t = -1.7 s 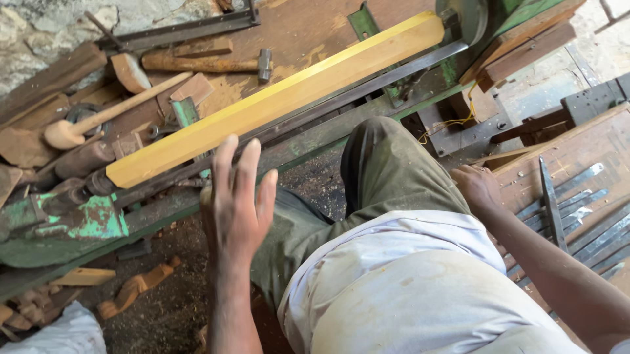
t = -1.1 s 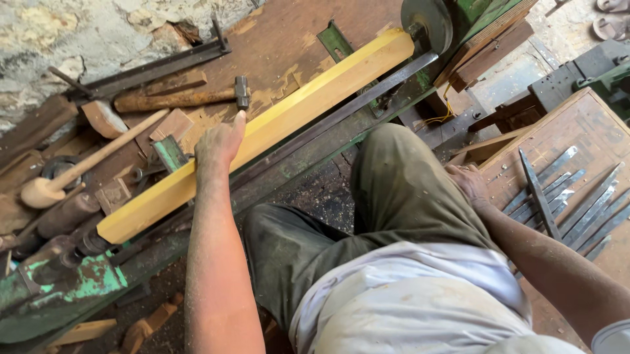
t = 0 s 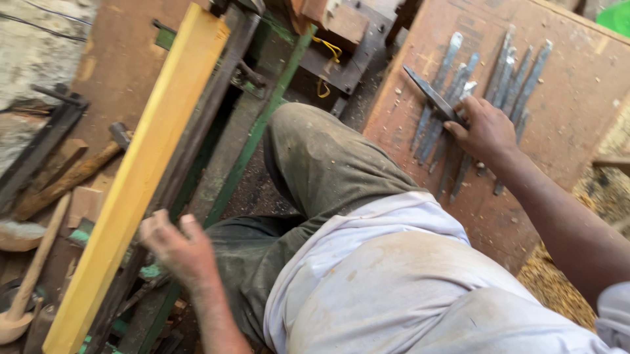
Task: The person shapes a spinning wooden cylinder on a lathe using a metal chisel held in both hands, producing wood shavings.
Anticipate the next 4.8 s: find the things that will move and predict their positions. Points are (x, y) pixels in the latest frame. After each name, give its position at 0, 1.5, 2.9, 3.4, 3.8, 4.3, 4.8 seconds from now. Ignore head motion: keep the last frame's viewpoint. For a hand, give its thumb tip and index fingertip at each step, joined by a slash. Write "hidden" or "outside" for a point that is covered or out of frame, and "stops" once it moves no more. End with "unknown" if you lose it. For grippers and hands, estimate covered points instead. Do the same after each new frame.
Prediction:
long flat metal chisel: (451, 116) (347, 163) (299, 40) (278, 24) (279, 25) (278, 18) (280, 14)
left hand: (186, 215)/(159, 209) (320, 208)/(321, 208) (292, 59)/(289, 69) (277, 53)/(279, 57) (278, 51)/(279, 54) (276, 43)/(278, 48) (280, 38)/(281, 38)
right hand: (447, 126)/(461, 112) outside (365, 86)/(357, 94) (354, 77)/(351, 86) (355, 85)/(351, 95) (354, 85)/(344, 94) (357, 84)/(345, 92)

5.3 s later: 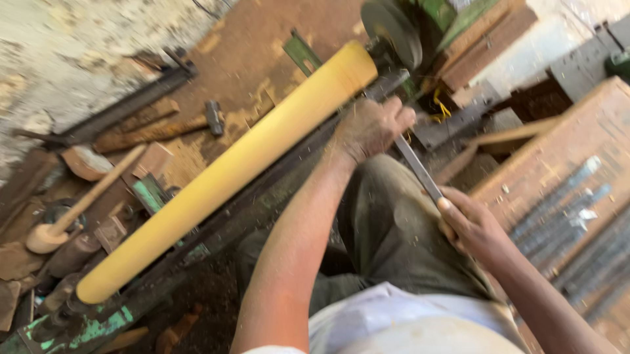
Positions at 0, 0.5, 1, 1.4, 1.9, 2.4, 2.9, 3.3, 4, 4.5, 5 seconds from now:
long flat metal chisel: (411, 157) (414, 153) (412, 135) (414, 138) (411, 143) (411, 147) (400, 151) (392, 152) (387, 162) (384, 162) (382, 165)
left hand: (408, 117)/(396, 120) (412, 112)/(400, 112) (409, 93)/(400, 94) (411, 97)/(406, 100) (401, 106)/(399, 108) (396, 110)/(397, 111) (386, 115)/(386, 116) (385, 118)/(375, 122) (373, 126)/(369, 128) (372, 129)/(366, 131) (370, 132)/(363, 133)
right hand: (443, 202)/(427, 194) (441, 200)/(430, 189) (439, 192)/(428, 180) (438, 185)/(424, 175) (440, 184)/(429, 176) (441, 187)/(429, 179) (432, 189)/(420, 183) (424, 190)/(418, 183) (419, 195)/(407, 189) (418, 196)/(408, 192) (418, 198)/(413, 210)

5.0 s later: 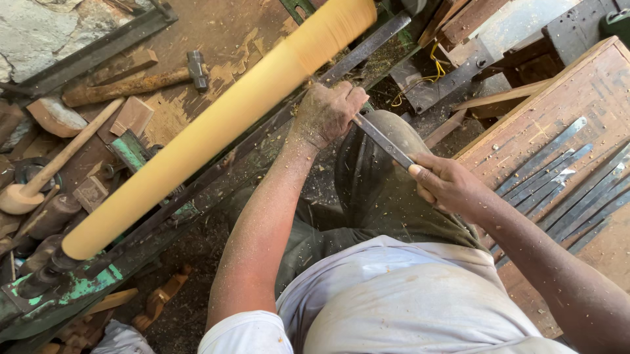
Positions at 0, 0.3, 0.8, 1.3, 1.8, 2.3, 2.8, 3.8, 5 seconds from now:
long flat metal chisel: (375, 135) (371, 137) (357, 143) (362, 134) (369, 131) (377, 131) (380, 128) stops
left hand: (362, 99)/(355, 100) (358, 106)/(353, 102) (339, 111)/(338, 111) (345, 94)/(343, 98) (352, 92)/(352, 92) (356, 88)/(356, 88) (363, 82)/(362, 84) (363, 81)/(365, 84) (374, 78)/(374, 80)
right hand: (413, 168)/(407, 181) (411, 171)/(398, 171) (395, 176)/(384, 171) (402, 172)/(388, 170) (406, 168)/(391, 165) (410, 167)/(397, 162) (413, 165)/(404, 157) (408, 169)/(395, 164) (407, 171)/(392, 160)

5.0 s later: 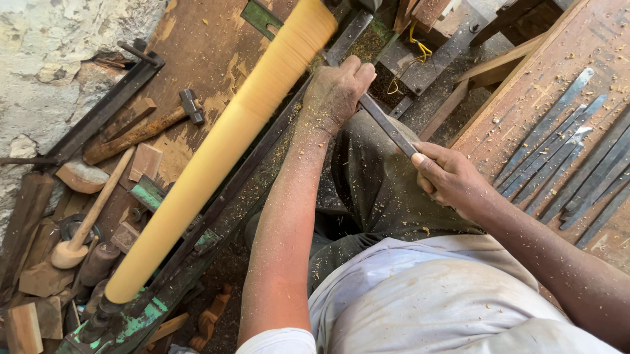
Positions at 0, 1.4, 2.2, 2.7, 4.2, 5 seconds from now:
long flat metal chisel: (382, 118) (386, 113) (385, 121) (381, 128) (362, 138) (350, 144)
left hand: (362, 72)/(363, 74) (364, 69)/(366, 72) (370, 76)/(361, 81) (363, 85)/(356, 87) (340, 105)/(334, 108) (325, 115)/(324, 114)
right hand: (417, 156)/(401, 148) (420, 150)/(408, 144) (420, 153)/(421, 171) (416, 160)/(409, 166) (405, 169)/(392, 162) (396, 173)/(384, 170)

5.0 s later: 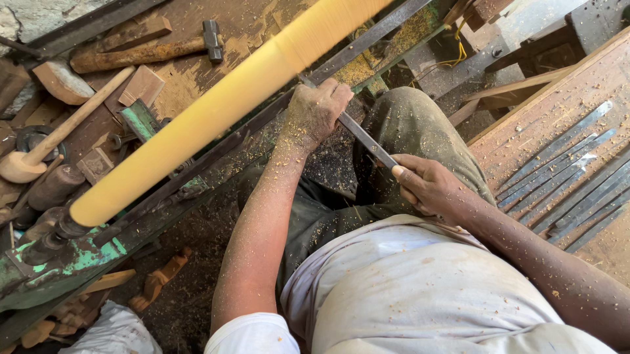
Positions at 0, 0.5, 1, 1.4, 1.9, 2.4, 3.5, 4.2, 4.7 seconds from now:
long flat metal chisel: (359, 133) (354, 136) (342, 140) (327, 146) (305, 156) (285, 163) (304, 148) (317, 141) (327, 138)
left hand: (344, 98)/(344, 96) (335, 99)/(336, 98) (323, 105)/(325, 104) (306, 112)/(307, 112) (290, 121)/(286, 123) (267, 130)/(269, 128) (284, 106)/(284, 106) (296, 98)/(295, 99) (307, 93)/(309, 86)
right hand: (396, 171)/(382, 168) (390, 171)/(376, 169) (379, 177)/(365, 170) (363, 182)/(350, 180) (344, 190)/(333, 184) (322, 199)/(312, 193) (337, 188)/(330, 185) (349, 183)/(341, 174) (358, 180)/(348, 170)

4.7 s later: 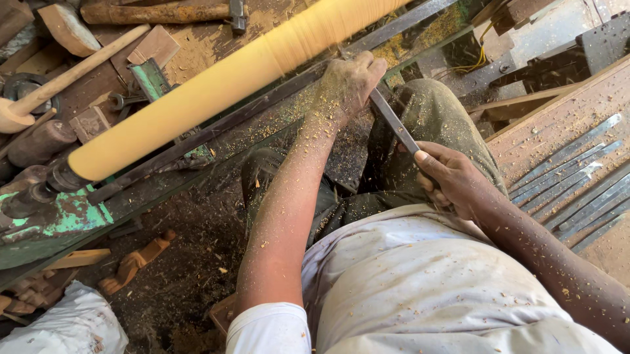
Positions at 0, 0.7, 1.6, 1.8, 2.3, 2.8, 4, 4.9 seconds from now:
long flat metal chisel: (389, 115) (396, 113) (347, 118) (341, 121) (337, 123) (348, 126) (329, 140) (278, 141)
left hand: (374, 72)/(378, 65) (379, 70)/(384, 64) (331, 75)/(326, 84) (322, 78)/(320, 81) (317, 79)/(314, 85) (330, 89)/(329, 90) (309, 103)/(307, 106) (261, 105)/(257, 108)
right hand: (421, 154)/(403, 148) (426, 154)/(408, 148) (381, 156)/(367, 158) (376, 156)/(361, 153) (374, 157)/(360, 152) (386, 164)/(372, 161) (371, 176)/(357, 174) (317, 174)/(307, 173)

